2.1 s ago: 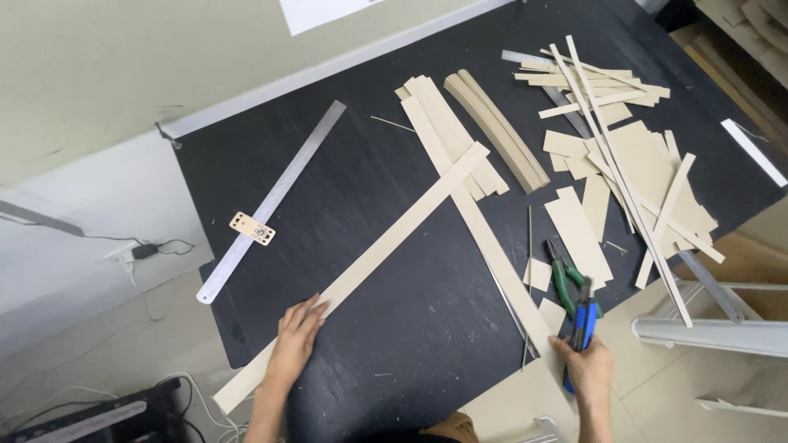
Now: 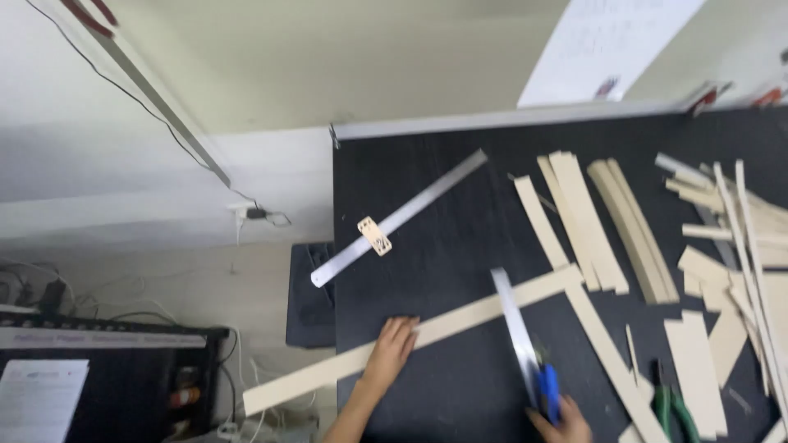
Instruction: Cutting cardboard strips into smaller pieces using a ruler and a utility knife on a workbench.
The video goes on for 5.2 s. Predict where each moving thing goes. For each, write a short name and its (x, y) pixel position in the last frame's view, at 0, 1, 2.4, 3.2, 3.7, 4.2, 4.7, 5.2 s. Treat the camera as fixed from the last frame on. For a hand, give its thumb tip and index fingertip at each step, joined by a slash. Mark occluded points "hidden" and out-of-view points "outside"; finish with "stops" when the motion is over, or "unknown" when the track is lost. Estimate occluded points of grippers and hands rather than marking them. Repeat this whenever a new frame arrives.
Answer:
blue utility knife: hidden (428, 374) (436, 384) (422, 353) (430, 375) (423, 356) (427, 350) (428, 383)
left hand: (416, 332)/(418, 317) (409, 363)/(397, 318) (417, 365)/(402, 318) stops

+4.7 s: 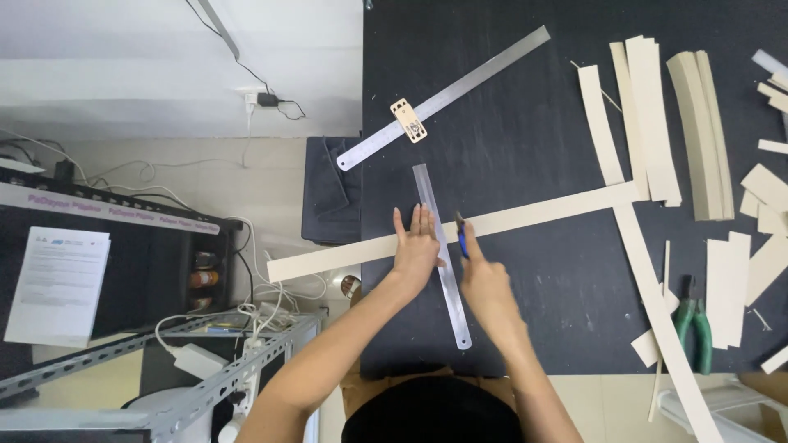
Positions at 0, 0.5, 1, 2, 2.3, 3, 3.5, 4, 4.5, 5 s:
blue utility knife: (464, 244) (461, 276) (473, 266) (459, 288) (495, 275) (562, 313) (642, 389) (644, 357) (574, 300) (515, 284)
short steel ruler: (442, 256) (441, 259) (437, 267) (440, 263) (441, 267) (519, 272) (618, 320) (623, 288) (536, 266) (489, 269)
long beige cardboard strip: (453, 230) (455, 234) (456, 240) (455, 239) (457, 240) (457, 240) (535, 220) (440, 256) (449, 259) (414, 263)
short beige cardboard strip: hidden hidden hidden hidden hidden (381, 196) (490, 120) stops
left hand: (443, 266)/(431, 217) (442, 267)/(432, 219) (441, 272)/(435, 222) (445, 272)/(435, 220) (419, 266)/(410, 208) (393, 218)/(394, 181) (508, 240)/(505, 219) (480, 234)/(479, 230) (460, 283)/(478, 263) (482, 258)/(483, 228)
right hand: (469, 270)/(468, 237) (463, 301)/(456, 264) (475, 291)/(476, 254) (459, 318)/(454, 280) (475, 307)/(499, 280) (529, 334)/(549, 317) (600, 381)/(621, 376) (601, 351)/(622, 345) (537, 314)/(558, 303) (494, 304)/(513, 298)

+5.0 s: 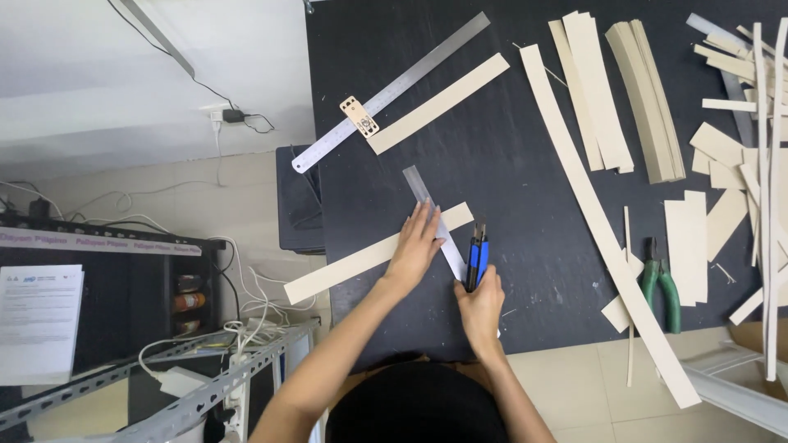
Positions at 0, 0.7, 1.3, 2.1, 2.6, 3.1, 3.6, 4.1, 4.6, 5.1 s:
blue utility knife: (477, 261) (469, 252) (469, 248) (471, 247) (459, 221) (464, 211) (478, 254) (463, 220) (473, 254) (504, 268)
long beige cardboard strip: (379, 253) (379, 253) (380, 253) (380, 255) (380, 256) (380, 255) (379, 253) (378, 254) (378, 250) (364, 248)
left hand: (441, 239)/(439, 209) (449, 245)/(431, 206) (457, 243)/(438, 203) (453, 246)/(437, 201) (451, 239)/(438, 206) (453, 246)/(438, 208) (455, 248)/(440, 208) (453, 248)/(438, 211) (452, 248)/(440, 209) (421, 246)/(412, 200)
right hand: (458, 283)/(476, 275) (473, 273)/(471, 242) (477, 268)/(469, 238) (481, 270)/(471, 234) (471, 239)/(460, 211) (473, 233)/(464, 204) (499, 274)/(474, 241) (467, 239)/(458, 215) (480, 276)/(470, 243) (509, 280)/(508, 245)

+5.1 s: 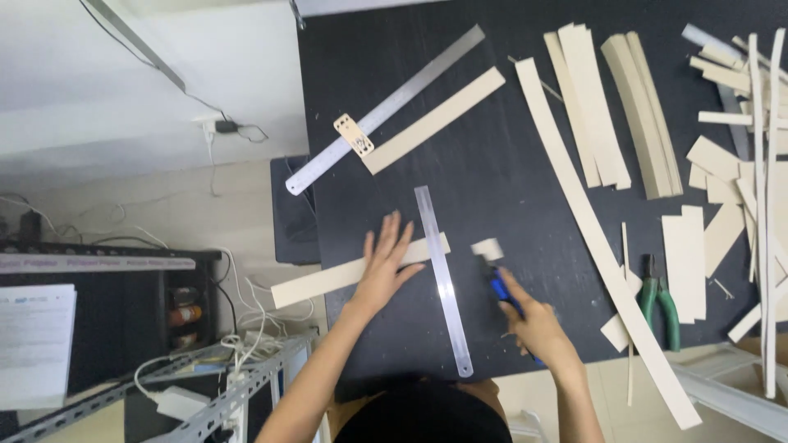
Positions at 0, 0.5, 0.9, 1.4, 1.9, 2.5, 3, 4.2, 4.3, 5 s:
blue utility knife: (502, 292) (462, 280) (599, 303) (681, 425) (613, 358) (443, 302) (431, 317) (435, 321) stops
short steel ruler: (443, 281) (456, 277) (568, 276) (674, 353) (613, 291) (416, 283) (411, 300) (418, 290) stops
long beige cardboard strip: (361, 269) (377, 255) (418, 116) (422, 109) stops
long beige cardboard strip: (596, 240) (596, 240) (596, 240) (581, 237) (485, 245) (435, 272) stops
small cardboard square: (488, 250) (549, 233) stops
left hand: (418, 267)/(408, 223) (345, 273)/(323, 268) (415, 173)/(396, 129) (560, 206)/(581, 185) (466, 248)/(503, 229) (410, 293)/(411, 265) (417, 306)/(407, 268) (421, 303)/(411, 258) stops
right hand: (508, 304)/(505, 267) (449, 309)/(472, 294) (562, 322)/(585, 317) (628, 391)/(647, 399) (576, 347)/(599, 347) (431, 328)/(443, 325) (438, 345)/(436, 307) (446, 346)/(439, 301) (445, 345)/(439, 301) (441, 341)/(430, 305)

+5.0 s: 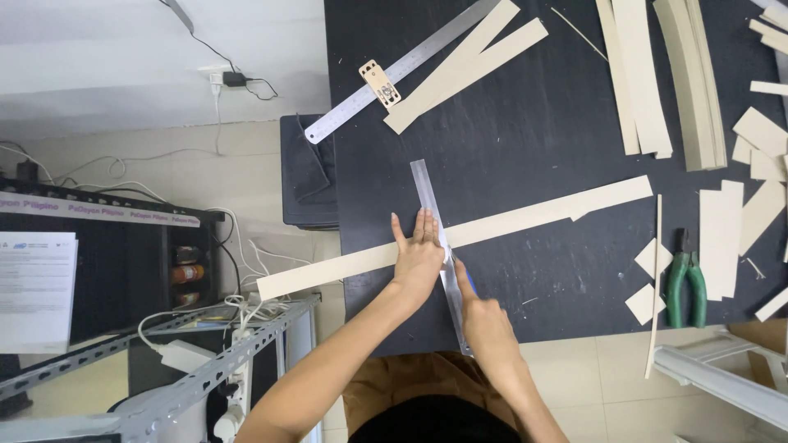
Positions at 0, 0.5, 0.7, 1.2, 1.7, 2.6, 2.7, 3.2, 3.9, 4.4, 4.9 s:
blue utility knife: (468, 282) (458, 260) (467, 286) (458, 260) (477, 268) (604, 303) (599, 311) (660, 358) (533, 287) (495, 257) (485, 259)
short steel ruler: (443, 257) (442, 258) (443, 258) (443, 260) (446, 262) (549, 232) (536, 240) (636, 263) (477, 242) (465, 243) (466, 242)
long beige cardboard strip: (456, 236) (454, 237) (454, 236) (455, 239) (457, 244) (563, 218) (563, 218) (555, 208) (400, 229) (396, 227) (394, 225)
left hand: (440, 267)/(435, 225) (439, 262)/(435, 225) (442, 266)/(436, 223) (439, 263)/(435, 225) (439, 274)/(428, 219) (425, 133)/(412, 101) (447, 156)/(444, 105) (517, 223)/(510, 223) (468, 254)/(472, 242) (466, 242)/(468, 205) (469, 247)/(469, 202)
right hand: (469, 305)/(458, 268) (461, 282)/(451, 248) (485, 317)/(462, 268) (462, 282)/(452, 248) (451, 300)/(487, 262) (560, 299)/(585, 297) (554, 306)/(582, 306) (620, 331)/(651, 342) (495, 293)/(515, 287) (490, 279)/(505, 247) (486, 280)/(491, 247)

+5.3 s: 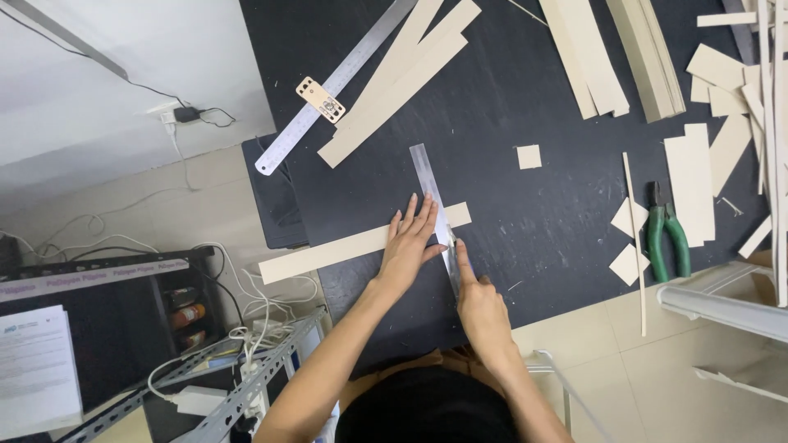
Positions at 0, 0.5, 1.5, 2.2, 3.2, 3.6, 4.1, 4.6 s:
blue utility knife: (458, 261) (459, 258) (461, 232) (458, 237) (522, 261) (480, 255) (463, 249) (480, 257)
short steel ruler: (443, 239) (444, 237) (447, 242) (447, 244) (451, 255) (458, 260) (450, 252) (447, 252)
long beige cardboard strip: (366, 242) (367, 242) (364, 241) (365, 242) (367, 244) (368, 246) (367, 243) (349, 248)
left hand: (447, 248)/(438, 204) (447, 248)/(438, 204) (444, 248)/(437, 204) (443, 248)/(437, 204) (443, 257)/(437, 209) (399, 253)/(397, 226) (446, 238)/(437, 203) (445, 238)/(436, 204)
right hand: (468, 287)/(460, 248) (468, 287)/(461, 246) (469, 250)/(462, 217) (465, 255)/(460, 221) (515, 272)/(517, 238) (487, 279)/(482, 241) (469, 267)/(460, 228) (490, 278)/(483, 240)

